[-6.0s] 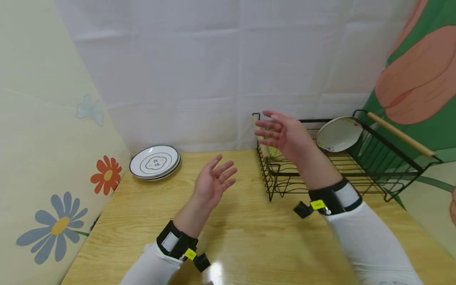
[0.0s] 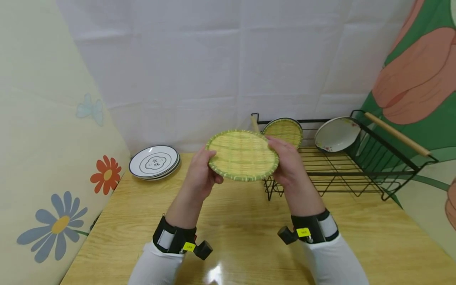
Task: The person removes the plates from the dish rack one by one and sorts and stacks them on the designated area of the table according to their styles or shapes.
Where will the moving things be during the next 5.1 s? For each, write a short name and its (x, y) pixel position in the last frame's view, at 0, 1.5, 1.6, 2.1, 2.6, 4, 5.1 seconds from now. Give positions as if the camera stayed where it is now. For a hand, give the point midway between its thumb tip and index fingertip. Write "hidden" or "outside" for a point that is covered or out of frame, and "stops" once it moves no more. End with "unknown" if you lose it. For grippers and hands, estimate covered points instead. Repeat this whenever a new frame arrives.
yellow-green woven plate: (242, 155) (214, 133) (212, 132) (213, 146) (217, 158) (218, 163) (215, 163)
left hand: (229, 148) (202, 126) (200, 128) (204, 144) (207, 156) (208, 163) (207, 155)
right hand: (274, 137) (249, 123) (246, 125) (243, 141) (246, 153) (246, 160) (227, 151)

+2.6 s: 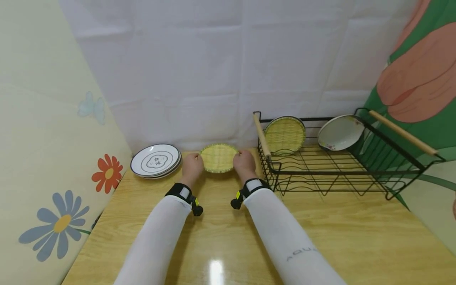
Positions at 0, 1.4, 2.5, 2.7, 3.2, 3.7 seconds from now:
left hand: (209, 155) (209, 162) (208, 154) (209, 157) (215, 166) unknown
right hand: (248, 152) (247, 158) (228, 150) (223, 155) (234, 165) unknown

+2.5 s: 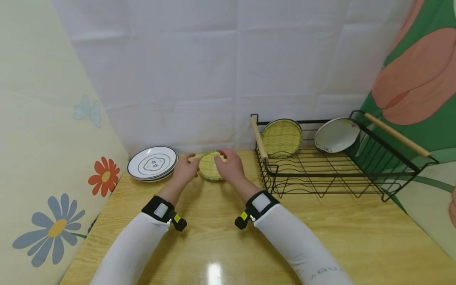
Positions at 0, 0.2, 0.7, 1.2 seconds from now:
left hand: (206, 156) (206, 159) (212, 168) unknown
right hand: (226, 152) (221, 157) (231, 167) unknown

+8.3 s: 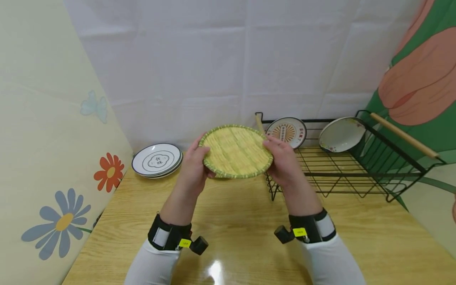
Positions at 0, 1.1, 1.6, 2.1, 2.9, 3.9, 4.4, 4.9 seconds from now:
yellow-green woven plate: (237, 151) (227, 148) (220, 139) (220, 148) (222, 160) stops
left hand: (218, 139) (209, 136) (204, 133) (208, 141) (212, 155) stops
right hand: (269, 137) (262, 135) (252, 130) (248, 142) (249, 152) stops

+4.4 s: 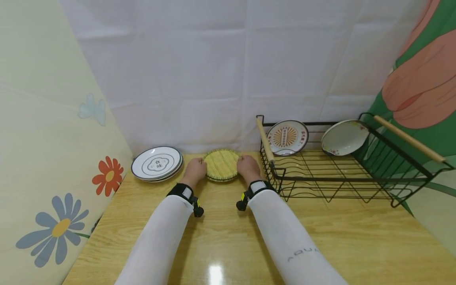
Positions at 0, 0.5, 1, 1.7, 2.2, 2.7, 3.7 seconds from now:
left hand: (212, 160) (213, 157) (225, 163) (232, 171) (232, 170) (240, 167) unknown
right hand: (250, 157) (247, 155) (236, 165) (248, 172) (250, 174) (275, 131) unknown

